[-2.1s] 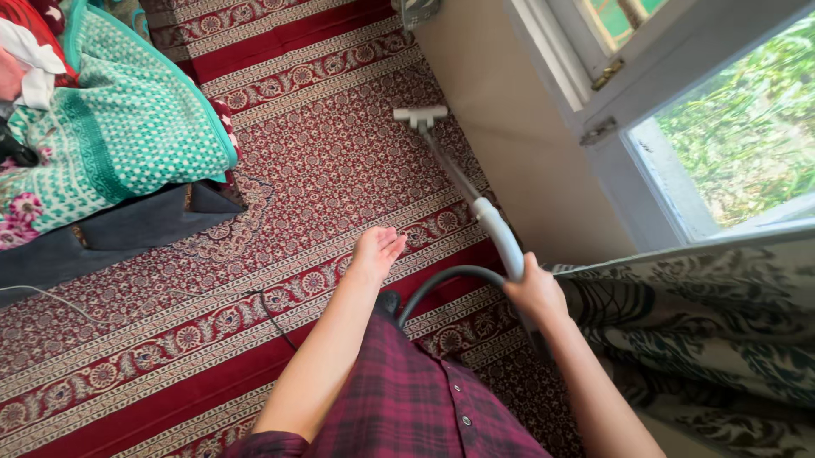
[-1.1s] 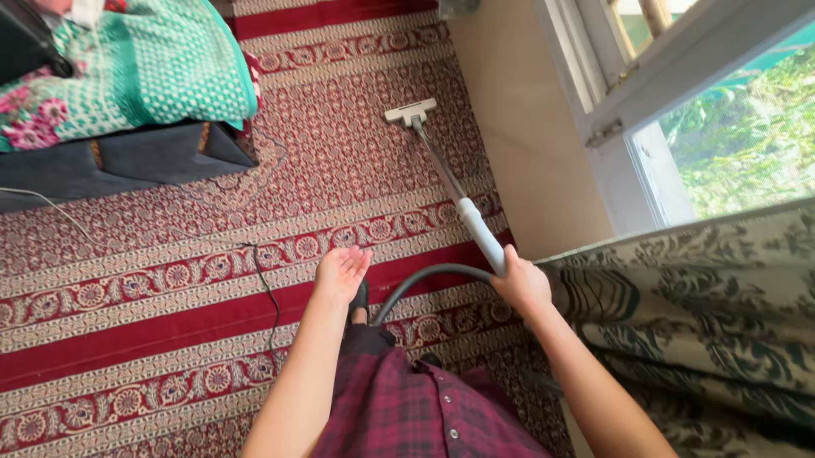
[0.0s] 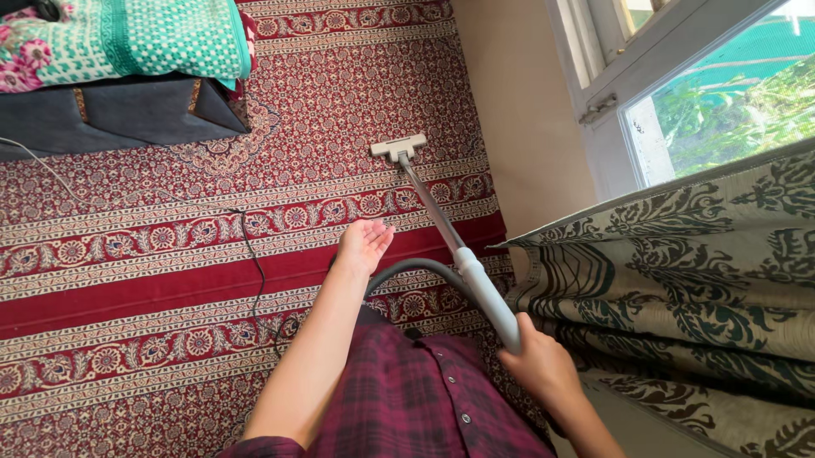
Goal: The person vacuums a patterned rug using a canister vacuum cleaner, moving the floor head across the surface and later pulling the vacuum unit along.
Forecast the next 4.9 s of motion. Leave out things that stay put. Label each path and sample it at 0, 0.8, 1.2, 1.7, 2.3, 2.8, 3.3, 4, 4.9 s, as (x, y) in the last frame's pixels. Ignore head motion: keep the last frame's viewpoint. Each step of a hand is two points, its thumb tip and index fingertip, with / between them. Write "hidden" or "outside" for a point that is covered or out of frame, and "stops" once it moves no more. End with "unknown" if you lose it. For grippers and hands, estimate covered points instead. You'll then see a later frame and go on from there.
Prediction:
vacuum wand with grey handle and floor head: (451, 237) (388, 116) (392, 126) (408, 198) (378, 139) (355, 92) (371, 181) (340, 137) (319, 95)
left hand: (372, 223)/(379, 223) (306, 221)/(317, 219) (333, 211)/(344, 210) (440, 224)/(439, 228) (383, 188)/(397, 193) (348, 183)/(356, 185) (405, 206)/(401, 214) (376, 162)/(376, 169) (353, 123)/(353, 128)
right hand: (503, 356)/(521, 332) (413, 195)/(431, 179) (414, 206)/(433, 191) (446, 302)/(463, 280) (404, 229)/(420, 214) (377, 173)/(396, 158) (410, 282)/(427, 263) (372, 231)/(390, 211) (347, 178)/(363, 151)

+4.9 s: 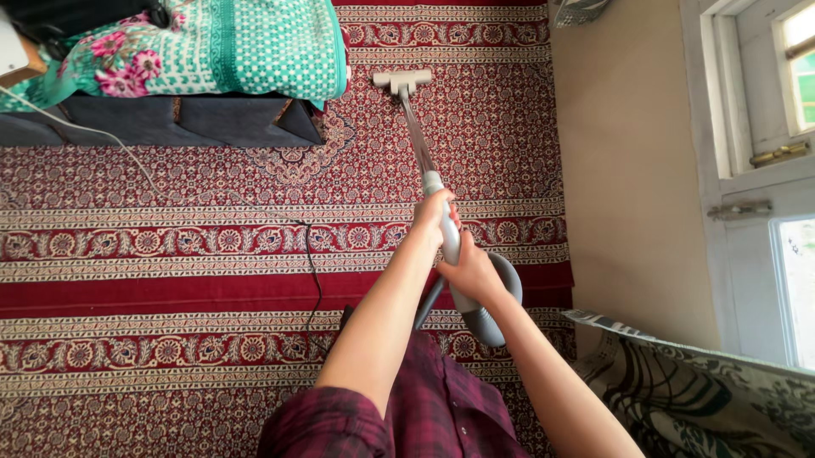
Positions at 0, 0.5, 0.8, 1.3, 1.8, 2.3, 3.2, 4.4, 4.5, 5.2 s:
vacuum wand with grey handle and floor head: (427, 167) (431, 279) (422, 251) (371, 151) (341, 180) (291, 296) (298, 192) (233, 320) (217, 334) (287, 221)
left hand: (452, 196)/(450, 199) (465, 302)/(463, 308) (456, 279)/(454, 284) (343, 246)/(342, 258) (266, 222)/(272, 223) (276, 255)/(279, 256) (249, 197)/(256, 199) (251, 370)/(257, 376) (237, 386)/(238, 387) (288, 260)/(288, 258)
right hand: (440, 263)/(461, 235) (467, 406)/(482, 371) (445, 370)/(464, 338) (383, 226)/(401, 209) (337, 269)/(362, 253) (272, 428)/(307, 398) (282, 292)/(303, 280) (151, 438)/(196, 436) (124, 451)/(172, 452) (214, 299)/(246, 299)

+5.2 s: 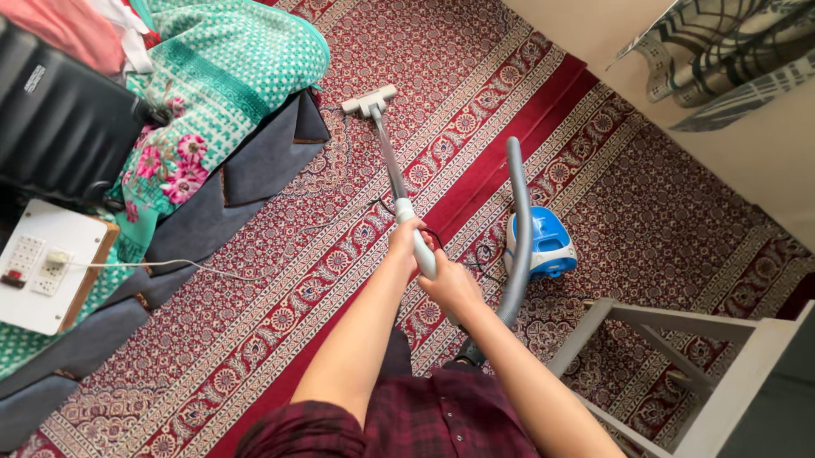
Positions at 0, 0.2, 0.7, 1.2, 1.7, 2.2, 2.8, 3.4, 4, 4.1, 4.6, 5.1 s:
vacuum wand with grey handle and floor head: (400, 192) (395, 181) (414, 220) (377, 186) (368, 193) (366, 167) (389, 135) (419, 112) (384, 155) (385, 184) (351, 257) (310, 211)
blue and white vacuum canister: (542, 243) (542, 243) (542, 243) (542, 243) (517, 302) (432, 457) outside (409, 424) (375, 427) stops
left hand: (424, 224)/(422, 225) (416, 210)/(418, 219) (439, 285)/(428, 276) (419, 294)/(406, 285) (379, 291)/(370, 276) (358, 214)/(353, 217) (384, 175)/(377, 172) (404, 108)/(396, 115) (369, 189)/(363, 186) (374, 224)/(371, 221) (339, 320)/(334, 319) (315, 271)/(314, 275)
right hand: (422, 280)/(437, 264) (411, 263)/(428, 244) (535, 292)/(529, 294) (569, 237)/(570, 239) (537, 299)/(535, 300) outside outside (410, 439)/(408, 441) (370, 449)/(367, 450) (368, 433)/(366, 433) (287, 358)/(328, 343) (264, 308)/(299, 301)

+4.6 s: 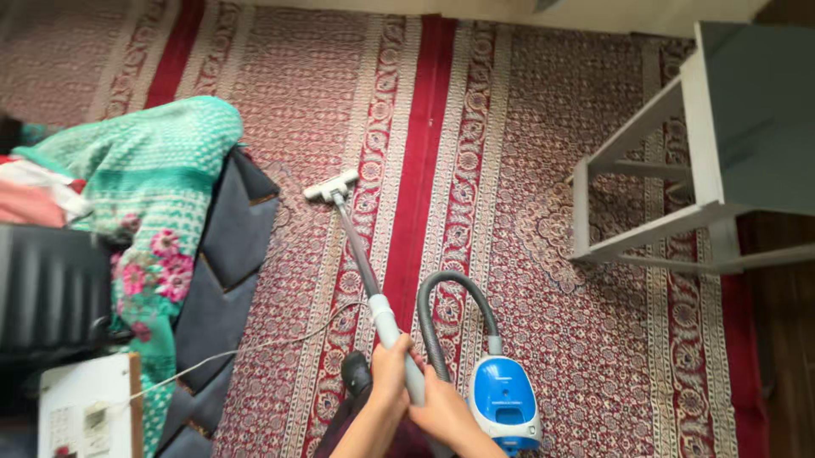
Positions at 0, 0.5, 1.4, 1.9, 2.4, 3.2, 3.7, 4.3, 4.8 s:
vacuum wand with grey handle and floor head: (372, 286) (308, 285) (318, 170) (356, 40) outside outside outside outside outside
left hand: (410, 339)/(407, 342) (358, 323)/(359, 327) (380, 216)/(379, 221) (412, 62)/(416, 73) outside outside outside outside outside
right hand: (403, 404)/(420, 363) (349, 387)/(369, 356) (369, 276)/(384, 256) (441, 119)/(448, 100) outside outside outside outside outside

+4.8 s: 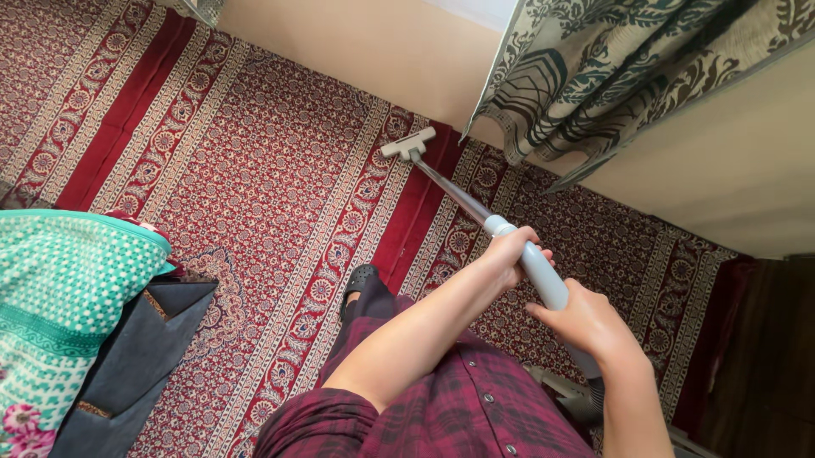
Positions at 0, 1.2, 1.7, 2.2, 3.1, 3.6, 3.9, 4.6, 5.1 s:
vacuum wand with grey handle and floor head: (484, 216) (468, 220) (345, 165) (335, 160) (384, 160) (407, 179) (428, 191) (465, 208) (454, 208)
left hand: (536, 237)/(533, 239) (529, 253)/(530, 258) (390, 173)/(397, 178) (317, 201)/(326, 205) (293, 247)/(303, 246) (306, 254)/(316, 253) (317, 260)/(327, 260) (428, 224)/(430, 234) (478, 210)/(475, 212)
right hand: (530, 310)/(556, 302) (513, 336)/(555, 324) (406, 226)/(418, 209) (385, 223)/(387, 196) (422, 189)/(449, 187) (448, 210)/(477, 202) (472, 224)/(499, 216) (513, 250)/(540, 246) (497, 265)/(524, 263)

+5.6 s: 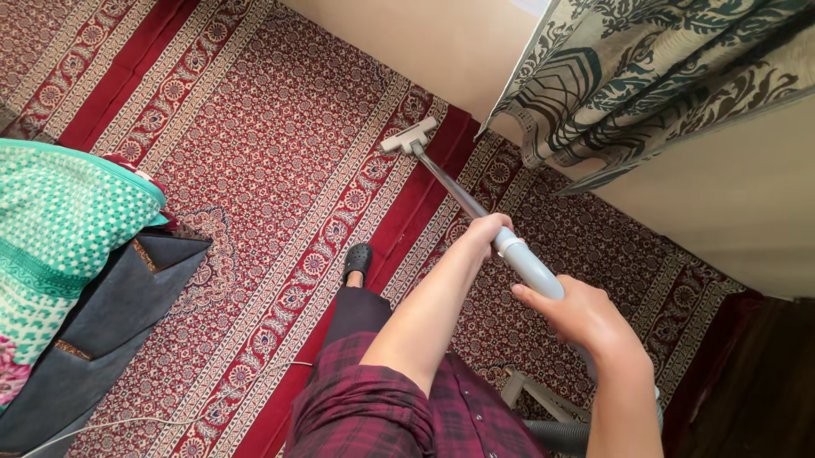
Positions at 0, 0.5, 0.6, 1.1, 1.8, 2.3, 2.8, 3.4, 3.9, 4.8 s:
vacuum wand with grey handle and floor head: (483, 218) (500, 242) (502, 246) (514, 278) (373, 189) (344, 180) (340, 177) (355, 179) (377, 207) (445, 255)
left hand: (510, 227)/(508, 229) (526, 251)/(525, 253) (527, 256)/(527, 258) (547, 289)/(545, 290) (407, 199)/(408, 203) (375, 195)/(375, 200) (369, 188)/(369, 195) (385, 196)/(386, 202) (406, 215)/(406, 221) (467, 260)/(465, 264)
right hand: (517, 290)/(544, 308) (533, 324)/(559, 342) (533, 331)/(561, 347) (545, 377)/(581, 391) (400, 295)/(418, 267) (371, 261)/(386, 240) (360, 257)/(376, 242) (376, 270)/(398, 257) (408, 303)/(426, 290) (480, 375)/(505, 360)

